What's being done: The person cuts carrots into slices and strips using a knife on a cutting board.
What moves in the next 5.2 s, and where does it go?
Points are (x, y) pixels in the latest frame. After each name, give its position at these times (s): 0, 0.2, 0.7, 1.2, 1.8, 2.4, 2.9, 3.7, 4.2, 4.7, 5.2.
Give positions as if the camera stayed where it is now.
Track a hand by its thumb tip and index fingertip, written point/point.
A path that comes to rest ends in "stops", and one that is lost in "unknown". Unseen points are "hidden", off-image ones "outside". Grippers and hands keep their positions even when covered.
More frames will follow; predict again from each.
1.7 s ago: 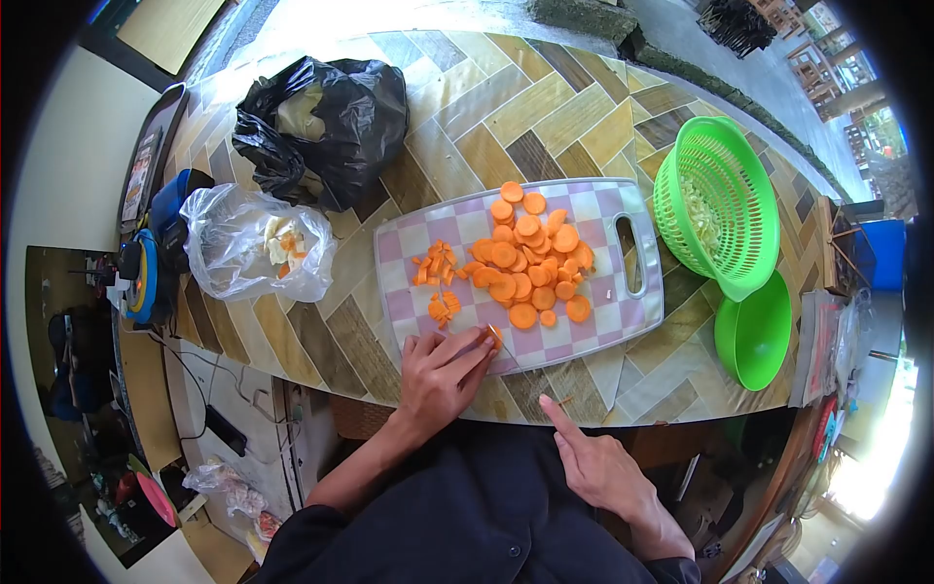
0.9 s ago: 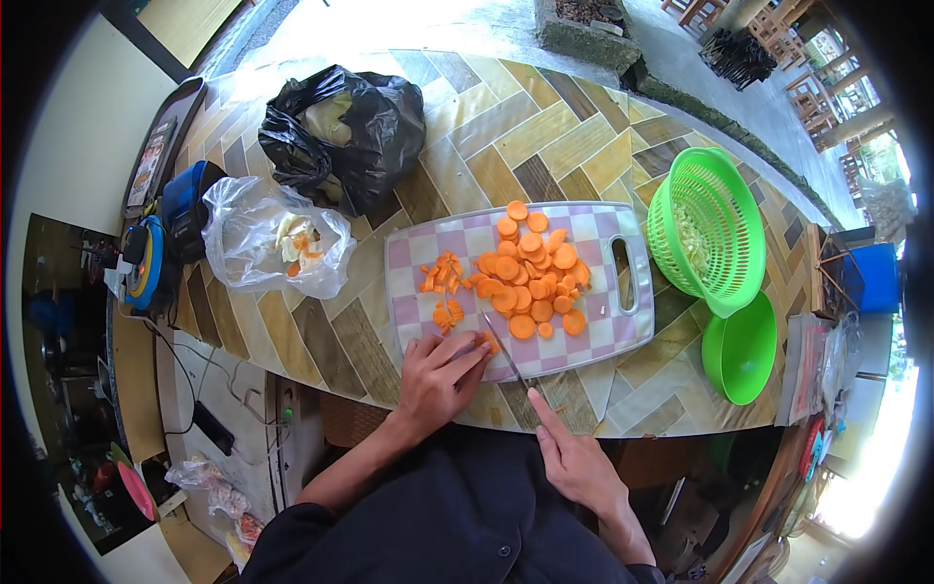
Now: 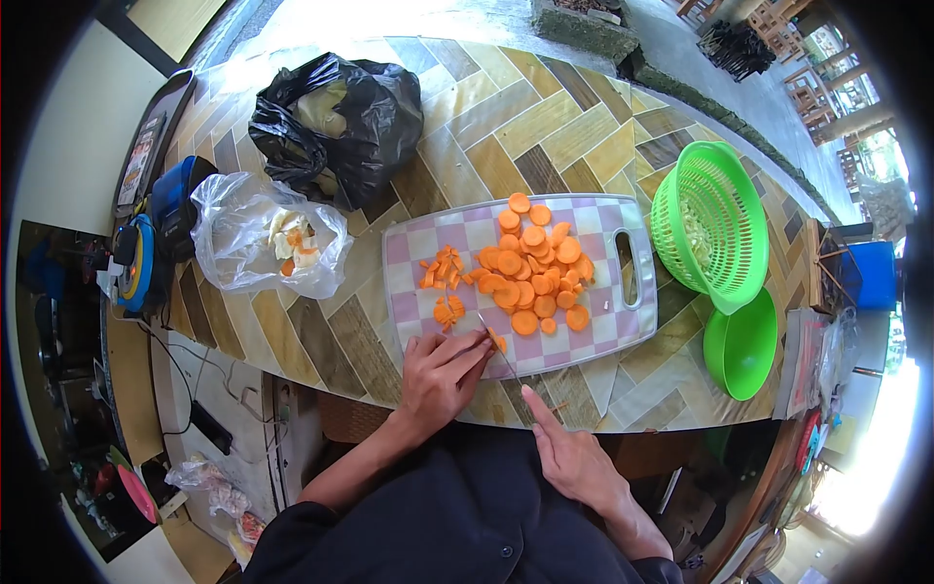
kitchen knife: (517, 377) (513, 373) (522, 379) (519, 388) (520, 385) (518, 387) (508, 379) (552, 374) (528, 399) (525, 398) (515, 392)
left hand: (484, 359)/(487, 345) (485, 358)/(488, 346) (485, 358)/(485, 346) (483, 358)/(485, 345) (480, 356)/(480, 347) (479, 354)/(481, 344) (479, 354)/(480, 344) (480, 352)/(499, 315) (473, 371)/(485, 356) stops
right hand: (536, 434)/(532, 383) (531, 428)/(526, 376) (539, 431)/(534, 382) (537, 442)/(531, 395) (537, 437)/(532, 390) (536, 441)/(530, 395) (528, 430)/(521, 382) (566, 438)/(569, 390) (546, 449)/(540, 401) (547, 447)/(539, 400) (537, 442)/(530, 393)

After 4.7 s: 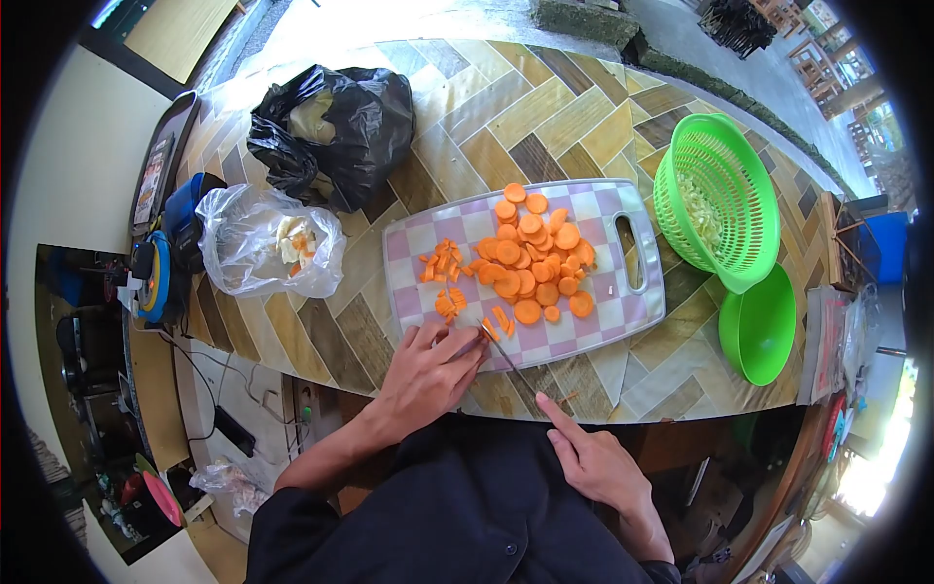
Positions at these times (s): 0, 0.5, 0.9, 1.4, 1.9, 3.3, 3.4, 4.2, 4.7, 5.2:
kitchen knife: (530, 388) (520, 383) (546, 373) (571, 339) (565, 339) (563, 335) (563, 335) (550, 393) (545, 385) (587, 335)
left hand: (477, 365)/(485, 345) (474, 367)/(483, 349) (475, 356)/(483, 340) (509, 343)/(510, 322) (503, 335)/(502, 306) (480, 346)/(494, 324) (479, 346)/(494, 323) (475, 348)/(490, 313) (475, 345)/(492, 314) (508, 338)/(522, 301)
right hand: (553, 439)/(544, 390) (544, 434)/(535, 383) (565, 434)/(565, 380) (573, 386)/(584, 338) (565, 385)/(576, 334) (566, 381)/(571, 336) (566, 381)/(571, 335) (568, 453)/(566, 402) (565, 438)/(559, 389) (581, 383)/(597, 338)

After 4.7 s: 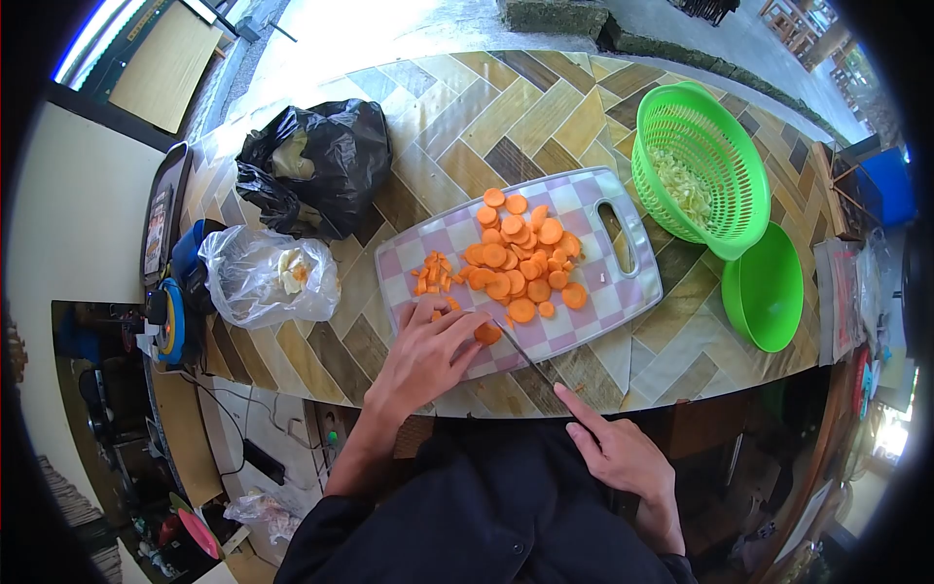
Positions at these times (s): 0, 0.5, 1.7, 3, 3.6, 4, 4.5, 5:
kitchen knife: (546, 380) (585, 326) (576, 328) (552, 373) (545, 369) (550, 367) (541, 373) (532, 377)
left hand: (473, 350)/(485, 317) (505, 339)/(512, 300) (488, 343)/(502, 300) (473, 343)/(484, 301) (479, 343)/(488, 302) (487, 349)/(497, 304) (481, 349)/(493, 303) (485, 344)/(487, 305)
right hand: (573, 430)/(561, 382) (584, 375)/(596, 327) (578, 373)/(589, 320) (577, 431)/(567, 379) (573, 425)/(560, 374) (571, 425)/(566, 371) (561, 428)/(556, 374) (554, 434)/(548, 380)

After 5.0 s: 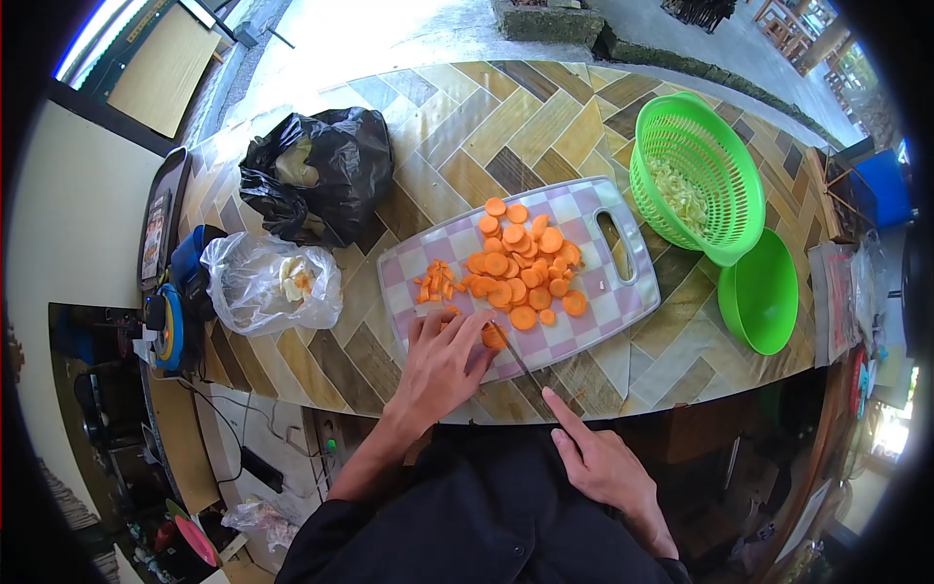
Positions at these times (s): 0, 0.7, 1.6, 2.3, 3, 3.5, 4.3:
kitchen knife: (534, 383) (530, 382) (574, 322) (546, 312) (544, 309) (551, 318) hidden
carrot slice cut into strips: (493, 337) (494, 336) (487, 333) (469, 322) (450, 310) stops
left hand: (488, 351)/(490, 312) (486, 348)/(484, 321) (504, 351)/(503, 335) (470, 330)/(473, 321) (443, 325)/(436, 295) (483, 294)/(494, 271) outside
right hand: (557, 439)/(550, 385) (552, 436)/(543, 387) (575, 368)/(583, 317) (555, 353)/(555, 304) (554, 354)/(554, 306) (559, 360)/(558, 308) unknown

